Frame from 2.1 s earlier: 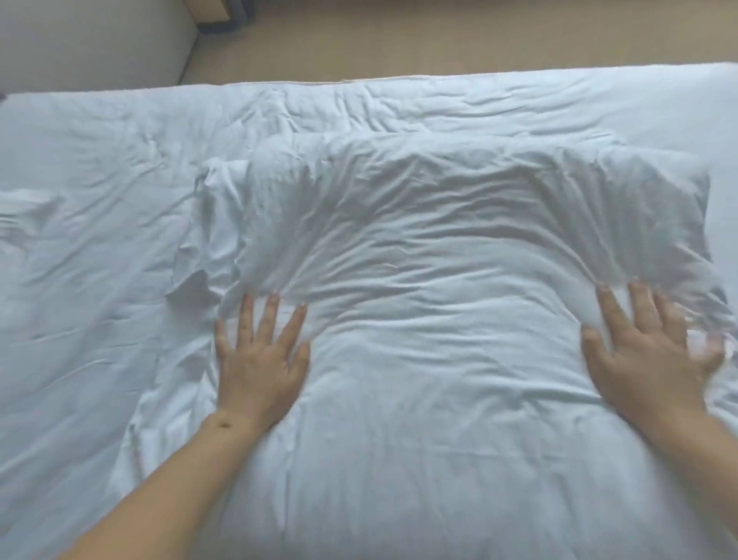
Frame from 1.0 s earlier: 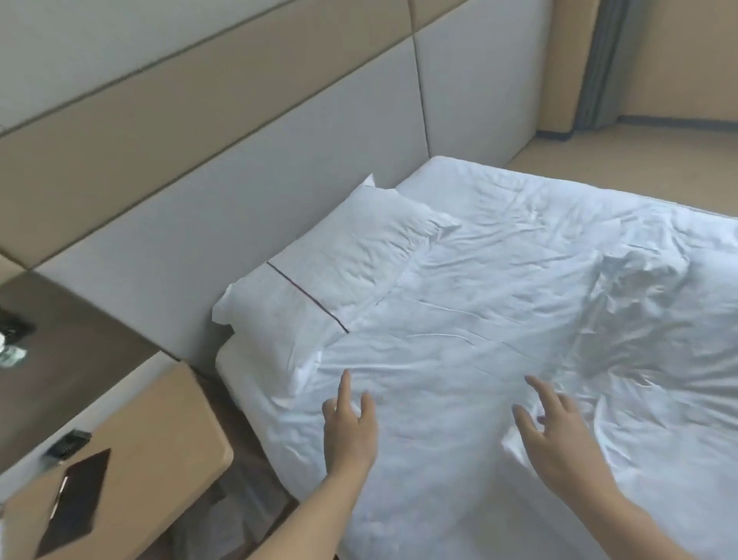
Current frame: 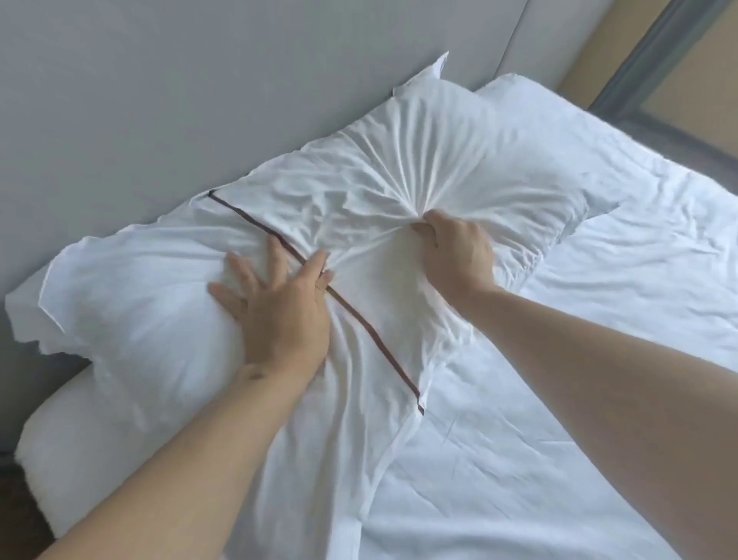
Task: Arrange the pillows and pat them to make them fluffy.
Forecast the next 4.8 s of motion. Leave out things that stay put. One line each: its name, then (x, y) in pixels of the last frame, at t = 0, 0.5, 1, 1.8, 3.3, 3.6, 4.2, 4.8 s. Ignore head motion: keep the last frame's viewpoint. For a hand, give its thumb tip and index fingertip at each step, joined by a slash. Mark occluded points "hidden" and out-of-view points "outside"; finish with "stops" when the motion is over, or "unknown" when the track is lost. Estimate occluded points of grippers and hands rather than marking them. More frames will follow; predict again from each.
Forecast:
white pillow with brown stripe: (329, 277) outside hidden hidden outside stops

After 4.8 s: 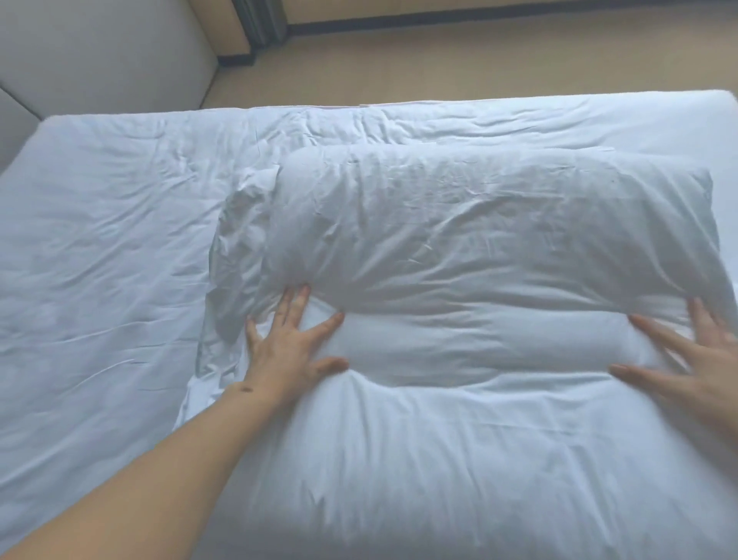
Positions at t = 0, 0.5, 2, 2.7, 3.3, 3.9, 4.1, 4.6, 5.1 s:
folded white duvet: (473, 346) (461, 356) (473, 374) (453, 396) (306, 482) (340, 469) (325, 490) outside outside
left hand: (350, 359)/(341, 309) (314, 357)/(294, 306) (314, 373)/(265, 319) (327, 376)/(260, 252) (138, 512)/(99, 418) (149, 486)/(103, 435) (126, 527)/(69, 437) outside outside
right hand: (616, 366)/(626, 322) (624, 385)/(650, 324) (618, 387)/(667, 343) (614, 364)/(677, 294) (457, 540)/(514, 487) (502, 515)/(561, 470) (478, 517)/(527, 464) (114, 469)/(95, 401) outside

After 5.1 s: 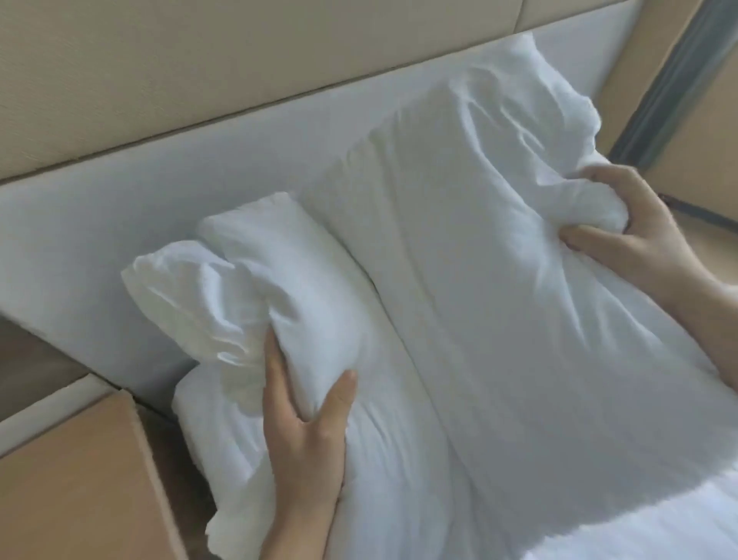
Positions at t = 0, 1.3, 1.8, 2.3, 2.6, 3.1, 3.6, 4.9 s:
folded white duvet: (438, 318) (380, 336) stops
white pillow with brown stripe: outside outside outside outside outside outside hidden (310, 274)
left hand: (355, 375)/(277, 322) (327, 350)/(305, 318) outside/(524, 499) unknown
right hand: (558, 236)/(570, 180) (348, 351)/(368, 318) outside/(539, 529) unknown

